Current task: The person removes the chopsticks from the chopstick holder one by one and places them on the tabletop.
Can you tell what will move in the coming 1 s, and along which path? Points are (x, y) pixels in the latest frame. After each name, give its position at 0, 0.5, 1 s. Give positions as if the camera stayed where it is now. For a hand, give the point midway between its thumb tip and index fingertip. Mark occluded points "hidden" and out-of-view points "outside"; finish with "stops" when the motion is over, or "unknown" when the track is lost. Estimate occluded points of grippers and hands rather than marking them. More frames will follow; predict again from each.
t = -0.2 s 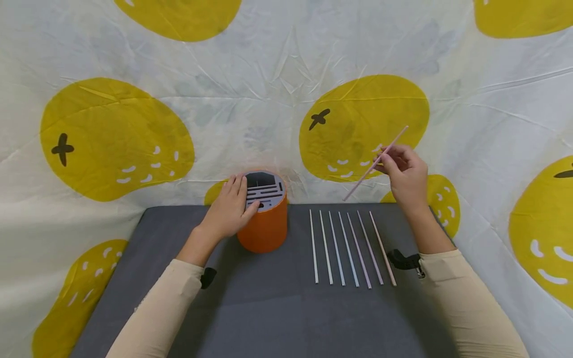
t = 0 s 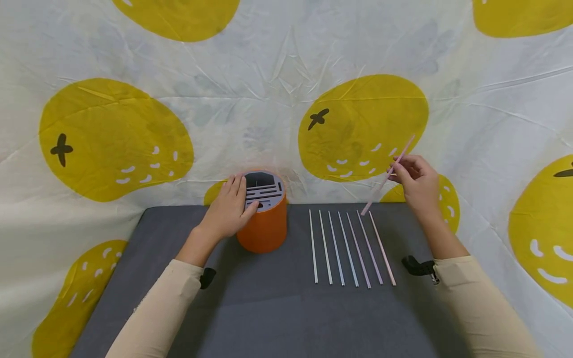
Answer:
pink chopstick: (389, 174) (398, 217) (397, 235)
right hand: (400, 162) (405, 193) (399, 214)

